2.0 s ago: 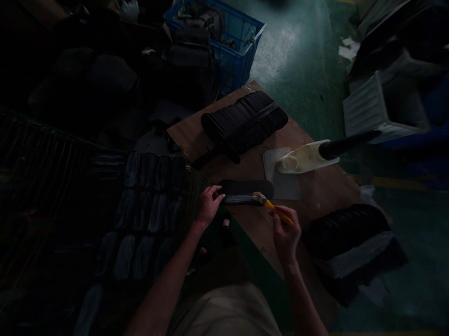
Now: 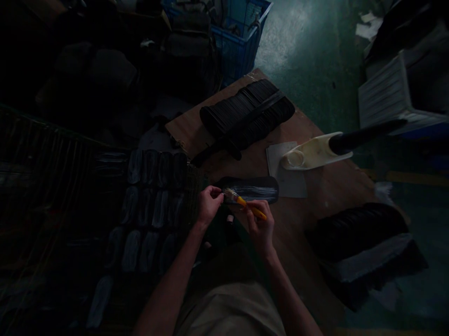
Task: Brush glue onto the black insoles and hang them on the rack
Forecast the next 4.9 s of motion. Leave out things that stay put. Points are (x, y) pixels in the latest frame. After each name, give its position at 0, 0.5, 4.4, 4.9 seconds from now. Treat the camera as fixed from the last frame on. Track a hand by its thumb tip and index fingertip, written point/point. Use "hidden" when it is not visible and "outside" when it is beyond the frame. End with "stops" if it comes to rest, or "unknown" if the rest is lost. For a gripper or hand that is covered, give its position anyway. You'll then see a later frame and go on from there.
yellow-handled glue brush: (245, 204) (248, 202) (159, 261) (205, 244)
black insole: (249, 191) (248, 192) (126, 294) (120, 297)
left hand: (223, 194)/(221, 191) (223, 195)/(220, 191) (110, 330)/outside (141, 280)/(141, 283)
right hand: (250, 208)/(248, 205) (254, 207)/(252, 204) (154, 268)/(168, 252) (204, 248)/(213, 239)

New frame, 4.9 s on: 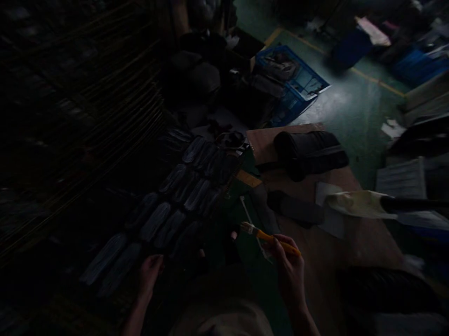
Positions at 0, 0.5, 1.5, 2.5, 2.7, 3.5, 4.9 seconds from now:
yellow-handled glue brush: (270, 239) (319, 229) (346, 235) (343, 227) (323, 220) (310, 219) (333, 227)
left hand: (164, 254)/(161, 257) (281, 205)/(279, 204) (276, 206)/(279, 199) (277, 207)/(280, 199) (277, 207)/(281, 200) (277, 207)/(280, 200) (277, 207)/(276, 199)
right hand: (276, 241)/(275, 238) (322, 232)/(320, 229) (345, 238)/(344, 236) (339, 228)/(334, 224) (323, 223)/(317, 217) (315, 222)/(312, 219) (332, 231)/(332, 227)

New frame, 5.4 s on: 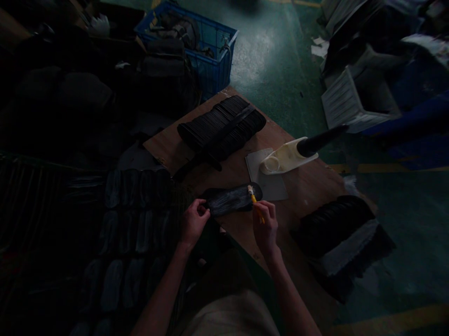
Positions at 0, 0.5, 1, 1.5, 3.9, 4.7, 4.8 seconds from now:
yellow-handled glue brush: (255, 203) (262, 206) (262, 217) hidden hidden (185, 288) (204, 268)
black insole: (231, 201) (233, 202) (234, 202) (234, 201) outside outside outside
left hand: (208, 210)/(207, 202) (210, 211)/(207, 206) (211, 211)/(209, 212) (210, 210)/(210, 213) outside unknown
right hand: (258, 211)/(254, 207) (261, 213)/(258, 209) (261, 223)/(262, 219) (280, 202)/(276, 202) (208, 259)/(210, 247) (177, 286)/(186, 277) (196, 272)/(203, 262)

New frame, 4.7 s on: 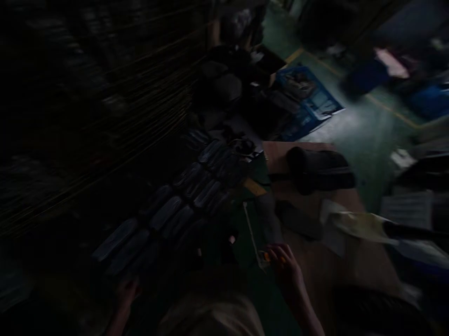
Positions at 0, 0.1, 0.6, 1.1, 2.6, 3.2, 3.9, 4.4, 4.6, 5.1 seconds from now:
yellow-handled glue brush: (270, 258) (293, 254) (381, 270) hidden (359, 241) (366, 231) (367, 240) (374, 244) (368, 245) (368, 249)
right hand: (271, 251)/(264, 251) (294, 252)/(286, 250) (437, 295)/(398, 280) unknown

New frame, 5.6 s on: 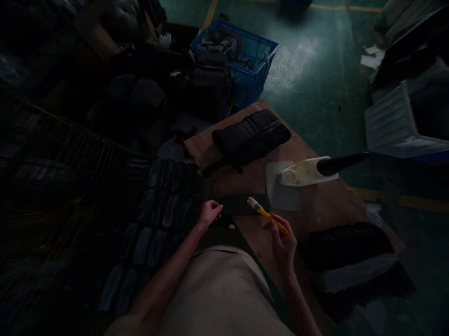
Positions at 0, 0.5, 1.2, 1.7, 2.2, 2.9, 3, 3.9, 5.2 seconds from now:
yellow-handled glue brush: (267, 216) (240, 221) (271, 222) (263, 216) (233, 212) (241, 209) (250, 208) (258, 215) (256, 225)
right hand: (273, 222)/(272, 216) (245, 227)/(244, 221) (274, 229)/(275, 222) (264, 225)/(263, 218) (236, 223)/(234, 216) (243, 218)/(242, 211) (252, 216)/(252, 209) (260, 226)/(259, 219) (261, 235)/(261, 228)

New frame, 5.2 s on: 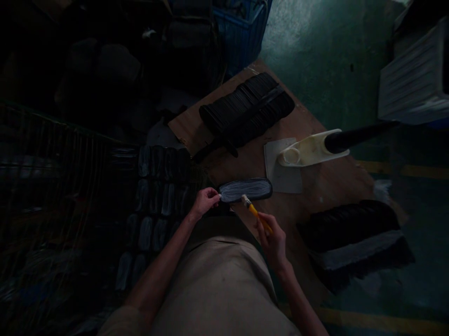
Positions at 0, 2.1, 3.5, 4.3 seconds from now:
yellow-handled glue brush: (255, 213) (201, 244) (195, 262) (240, 207)
black insole: (244, 190) (127, 326) hidden (143, 300)
left hand: (222, 195)/(218, 197) (145, 323)/(148, 324) unknown
right hand: (261, 222)/(260, 215) (204, 260)/(207, 241) (199, 276)/(202, 261) (245, 213)/(245, 205)

